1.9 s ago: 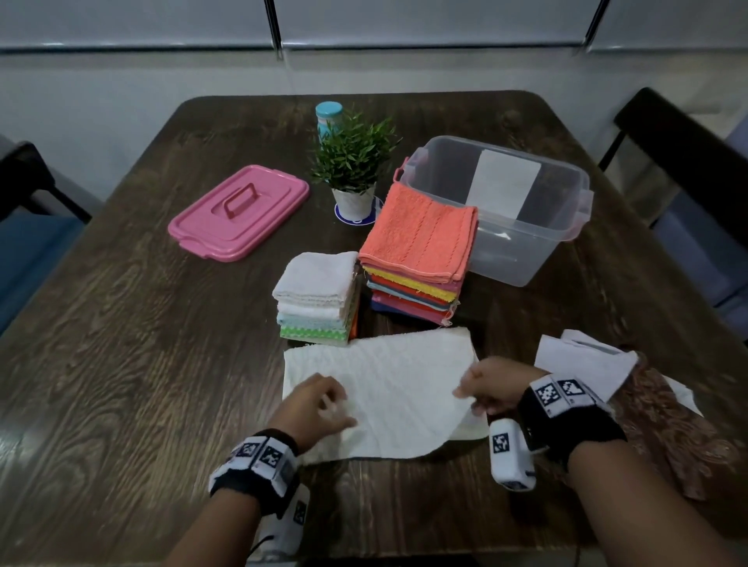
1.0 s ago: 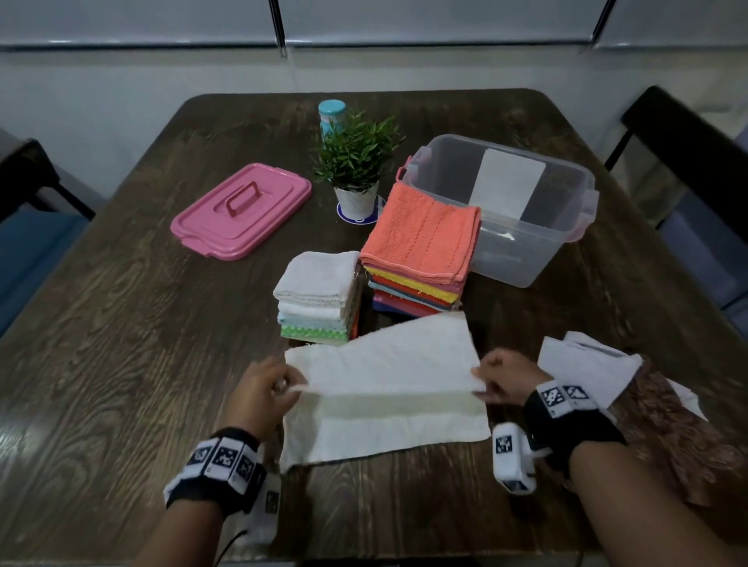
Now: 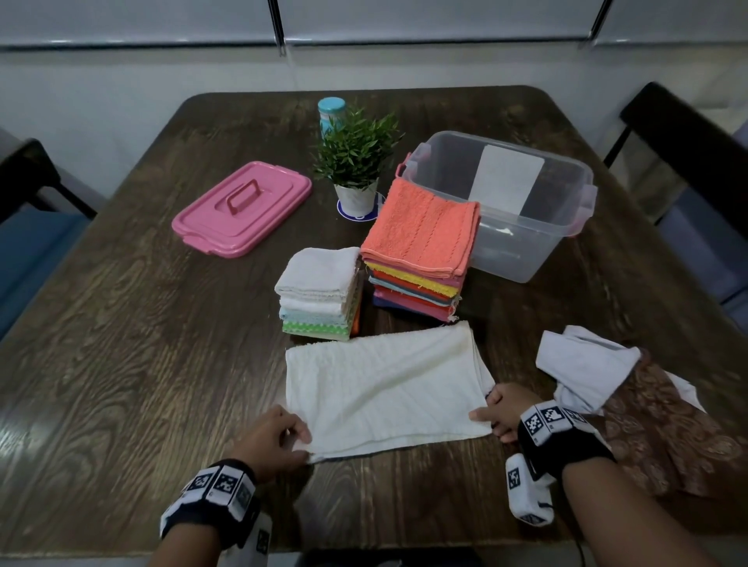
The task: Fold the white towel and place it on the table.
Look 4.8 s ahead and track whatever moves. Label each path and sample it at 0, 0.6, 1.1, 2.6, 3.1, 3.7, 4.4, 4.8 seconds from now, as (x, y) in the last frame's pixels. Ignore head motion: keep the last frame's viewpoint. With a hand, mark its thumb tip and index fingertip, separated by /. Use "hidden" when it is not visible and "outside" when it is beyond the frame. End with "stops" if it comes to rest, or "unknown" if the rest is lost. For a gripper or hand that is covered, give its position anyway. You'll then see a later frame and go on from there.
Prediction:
cream-white terry towel: (388, 392) (389, 390) (382, 389) (399, 269) (387, 345) (412, 298) (399, 300) (381, 379)
left hand: (307, 457)/(309, 443) (319, 452)/(318, 448) (310, 438)/(311, 434) (197, 173)/(211, 173) (201, 190)/(226, 180) (229, 227)/(241, 233) (159, 185)/(162, 167) (256, 269)/(267, 270)
right hand: (469, 415)/(489, 408) (473, 416)/(483, 414) (466, 365)/(462, 366) (615, 156)/(606, 180) (575, 182)/(560, 190) (558, 188)/(546, 199) (614, 157)/(597, 175) (491, 269)/(495, 269)

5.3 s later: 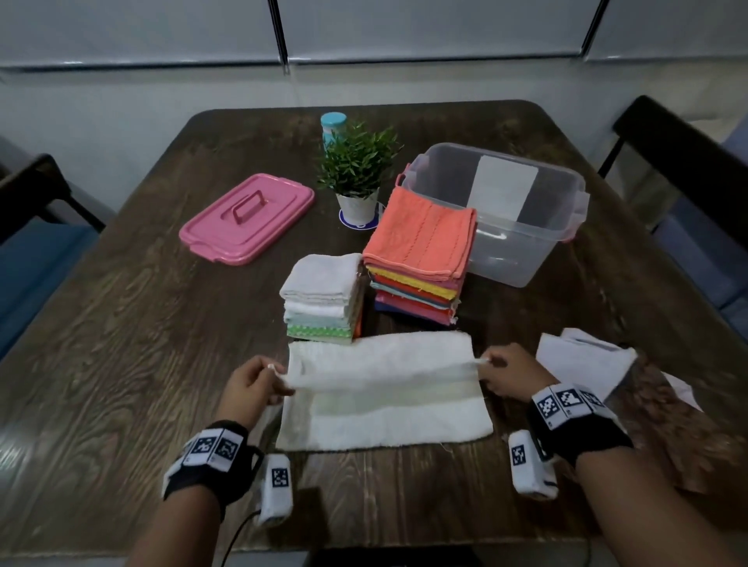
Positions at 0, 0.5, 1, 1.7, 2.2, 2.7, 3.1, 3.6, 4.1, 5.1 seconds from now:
left hand: (268, 372)/(280, 377) (299, 425)/(289, 407) (304, 422)/(283, 395) (292, 431)/(287, 387) (287, 435)/(286, 388) (287, 385)/(279, 370) (385, 402)/(368, 367) (383, 421)/(354, 362) (343, 456)/(308, 365) (306, 411)/(295, 415)
right hand: (475, 368)/(481, 374) (468, 396)/(475, 413) (467, 401)/(486, 410) (474, 417)/(491, 416) (479, 427)/(498, 413) (462, 374)/(473, 346) (378, 399)/(388, 370) (397, 398)/(409, 361) (415, 417)/(442, 373) (424, 420)/(447, 372)

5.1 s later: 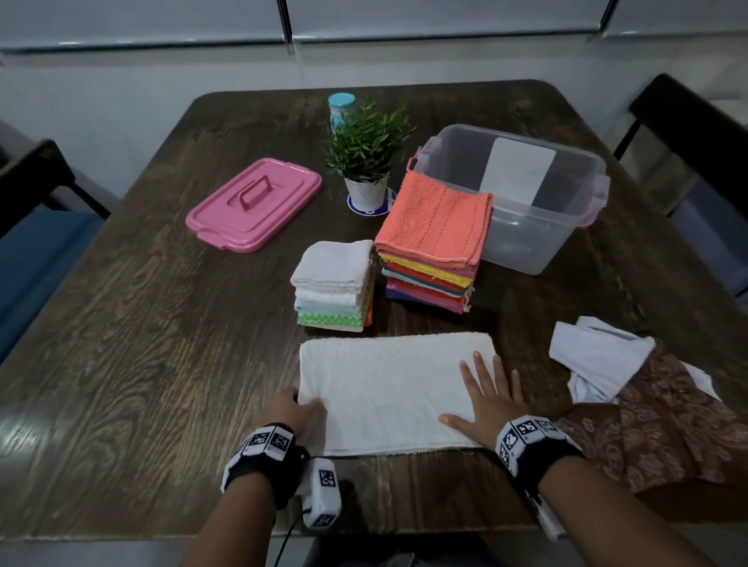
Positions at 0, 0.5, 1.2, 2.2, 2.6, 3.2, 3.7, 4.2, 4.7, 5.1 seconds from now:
cream-white terry towel: (400, 394) (393, 394) (424, 386) (443, 390) (443, 394) (446, 391) (440, 392) (443, 392) (434, 389) (432, 383)
left hand: (319, 399)/(307, 402) (310, 393)/(296, 362) (403, 369)/(423, 353) (438, 401)/(427, 352) (407, 333)/(413, 322) (429, 340)/(427, 320) (433, 438)/(421, 348) (409, 371)/(386, 347) (397, 370)/(389, 355) (382, 371)/(396, 362)
right hand: (439, 409)/(460, 360) (429, 385)/(456, 342) (412, 329)/(397, 351) (480, 364)/(487, 350) (487, 367)/(496, 352) (469, 357)/(477, 327) (431, 390)/(443, 345) (469, 371)/(498, 355) (457, 369)/(473, 361) (466, 373)/(459, 352)

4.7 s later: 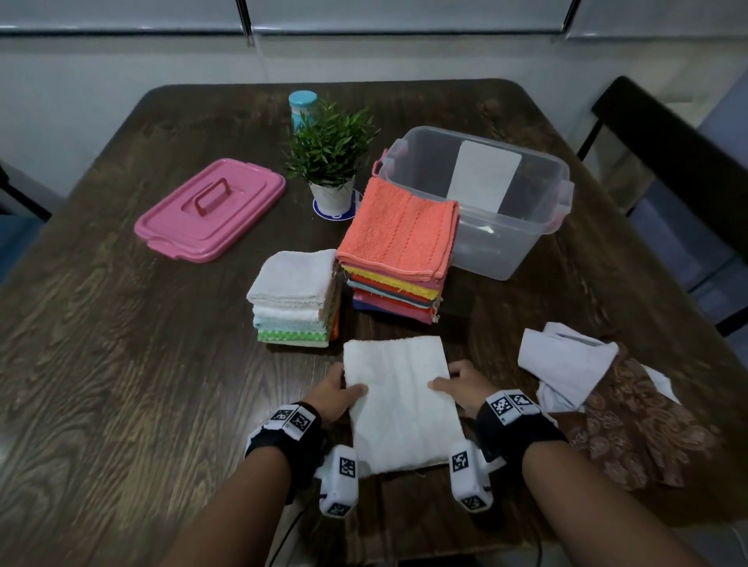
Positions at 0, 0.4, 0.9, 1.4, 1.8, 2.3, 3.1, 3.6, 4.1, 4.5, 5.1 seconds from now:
cream-white terry towel: (403, 404) (400, 400) (405, 392) (406, 406) (404, 401) (404, 394) (400, 376) (401, 377) (401, 376) (400, 377) (401, 411)
left hand: (364, 386)/(357, 370) (349, 388)/(362, 380) (357, 385)/(366, 376) (371, 385)/(367, 389) (368, 382)/(345, 375) (371, 395)/(370, 364) (367, 360)/(352, 329) (396, 386)/(390, 347) (389, 375)/(375, 338) (402, 395)/(380, 348) (390, 403)/(376, 380)
right hand: (426, 382)/(443, 372) (435, 386)/(428, 365) (443, 376)/(437, 356) (433, 355)/(439, 381) (435, 388)/(439, 366) (428, 386)/(433, 361) (443, 367)/(439, 324) (399, 387)/(399, 346) (392, 418)/(396, 343) (382, 402)/(399, 357) (399, 394)/(414, 358)

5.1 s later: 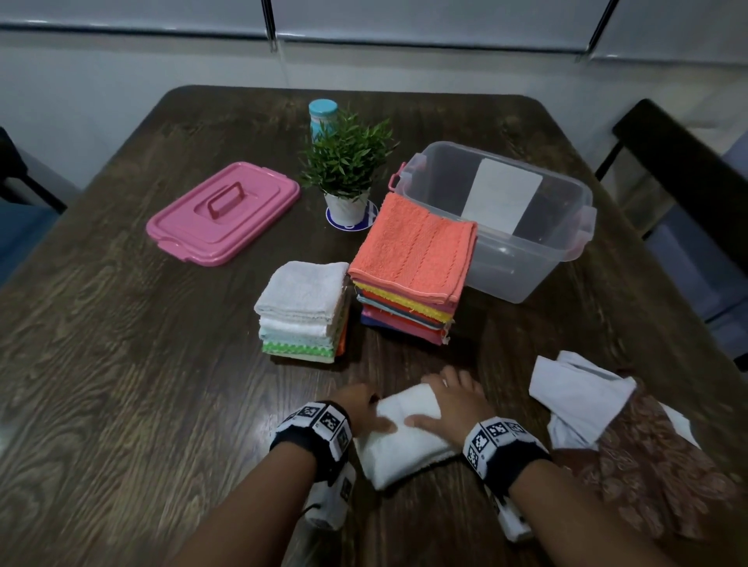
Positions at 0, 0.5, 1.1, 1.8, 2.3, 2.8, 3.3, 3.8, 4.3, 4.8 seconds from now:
cream-white terry towel: (406, 435) (333, 370) (293, 258) (302, 267) (304, 276) (304, 275) (303, 275) (300, 274) (312, 286) (312, 286)
left hand: (395, 427)/(380, 400) (317, 361)/(311, 349) (285, 254)/(268, 239) (289, 277)/(287, 262) (293, 301)/(301, 276) (293, 299)/(299, 274) (294, 296)/(298, 274) (290, 286)/(294, 262) (386, 320)/(388, 309) (488, 405)/(495, 391)
right hand: (404, 418)/(421, 380) (370, 355)/(389, 335) (298, 274)/(325, 222) (291, 283)/(311, 267) (297, 315)/(312, 280) (297, 316)/(309, 279) (302, 314)/(313, 283) (300, 308)/(313, 273) (427, 314)/(429, 309) (562, 400)/(559, 389)

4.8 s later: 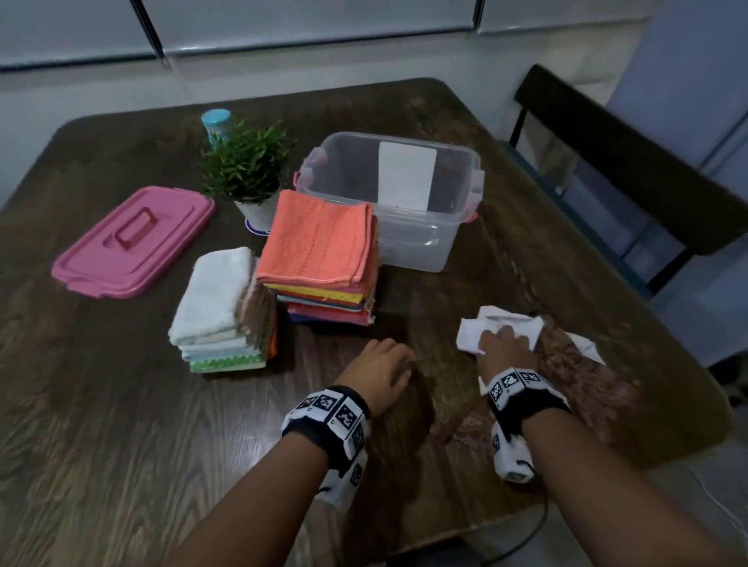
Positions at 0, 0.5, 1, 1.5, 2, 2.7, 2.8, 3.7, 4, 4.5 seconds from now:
thin white cloth: (503, 333) (404, 295) (334, 300) (314, 277) (279, 310) (224, 334) (231, 331) (218, 308) (201, 303) (313, 450)
brown paisley cloth: (567, 386) (567, 386) (567, 386) (470, 342) outside stops
left hand: (409, 369)/(415, 356) (419, 282)/(389, 221) (310, 217)/(316, 220) (276, 171)/(301, 174) (260, 150)/(277, 184) (225, 174)/(237, 176) (201, 156)/(207, 160) (90, 123)/(114, 117) (45, 117)/(105, 113) (297, 444)/(281, 460)
right hand: (483, 351)/(482, 342) (404, 254)/(404, 248) (399, 274)/(403, 277) (438, 365)/(472, 334) (290, 264)/(313, 231) (266, 211)/(272, 225) (260, 194)/(273, 213) (274, 190)/(308, 144) (340, 141)/(322, 139) (347, 426)/(360, 435)

